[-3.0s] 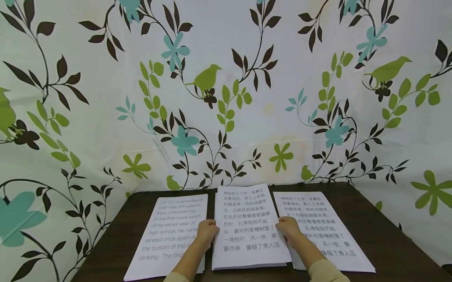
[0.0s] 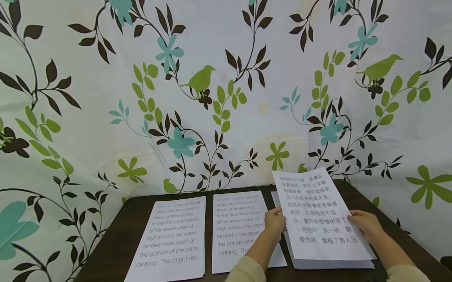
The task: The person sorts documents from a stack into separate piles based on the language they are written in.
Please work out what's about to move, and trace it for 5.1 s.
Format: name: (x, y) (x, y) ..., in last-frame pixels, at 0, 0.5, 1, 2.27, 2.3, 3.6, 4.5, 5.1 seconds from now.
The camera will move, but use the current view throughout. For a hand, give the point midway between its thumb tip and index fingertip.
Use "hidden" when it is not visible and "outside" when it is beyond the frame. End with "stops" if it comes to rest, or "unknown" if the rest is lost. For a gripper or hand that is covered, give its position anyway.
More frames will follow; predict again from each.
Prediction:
white sheet with Chinese text: (315, 214) (318, 218) (316, 223) (318, 226) stops
left hand: (285, 216) (288, 223) (287, 230) (292, 231) (291, 231) (238, 216) (209, 224) (211, 223)
right hand: (353, 218) (354, 223) (351, 227) (357, 228) (357, 228) (306, 208) (274, 221) (273, 220)

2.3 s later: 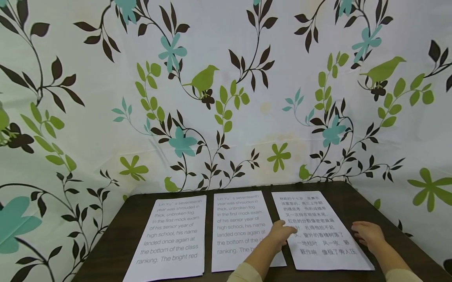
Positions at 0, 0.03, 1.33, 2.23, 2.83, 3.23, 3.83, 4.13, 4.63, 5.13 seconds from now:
white sheet with English text: (244, 226) (244, 226) (244, 226) (244, 228) (246, 227) (246, 227) (244, 228) (240, 222) (227, 211) (207, 210)
left hand: (292, 231) (291, 231) (238, 215) (210, 223) (211, 222) (213, 228) (214, 232) (208, 224) (195, 216) (174, 214)
right hand: (357, 230) (357, 230) (306, 209) (274, 221) (273, 220) (274, 223) (271, 229) (267, 221) (255, 209) (235, 206)

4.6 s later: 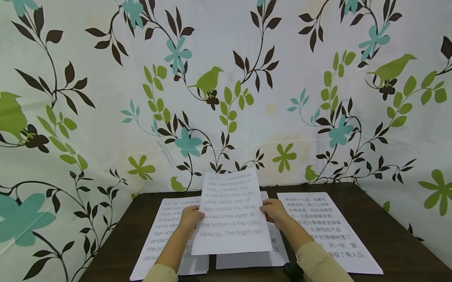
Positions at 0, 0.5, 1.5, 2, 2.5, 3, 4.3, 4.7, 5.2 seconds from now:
white sheet with English text: (231, 211) (211, 209) (181, 215) (176, 221) (176, 228) (179, 233) stops
left hand: (199, 215) (179, 212) (145, 219) (140, 225) (141, 232) (145, 232) (145, 221) (155, 217) (177, 211)
right hand: (259, 209) (239, 206) (209, 216) (203, 223) (200, 234) (202, 236) (214, 228) (232, 219) (254, 215)

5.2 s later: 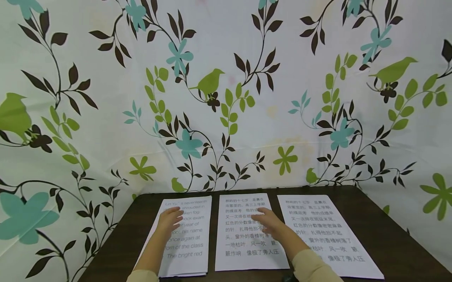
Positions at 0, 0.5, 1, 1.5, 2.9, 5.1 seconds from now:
white sheet with Chinese text: (248, 229) (248, 229) (248, 229) (248, 228) (249, 226) (328, 218)
left hand: (177, 212) (201, 214) (217, 224) (215, 225) (219, 235) (297, 223)
right hand: (254, 217) (266, 217) (275, 222) (279, 225) (280, 232) (369, 224)

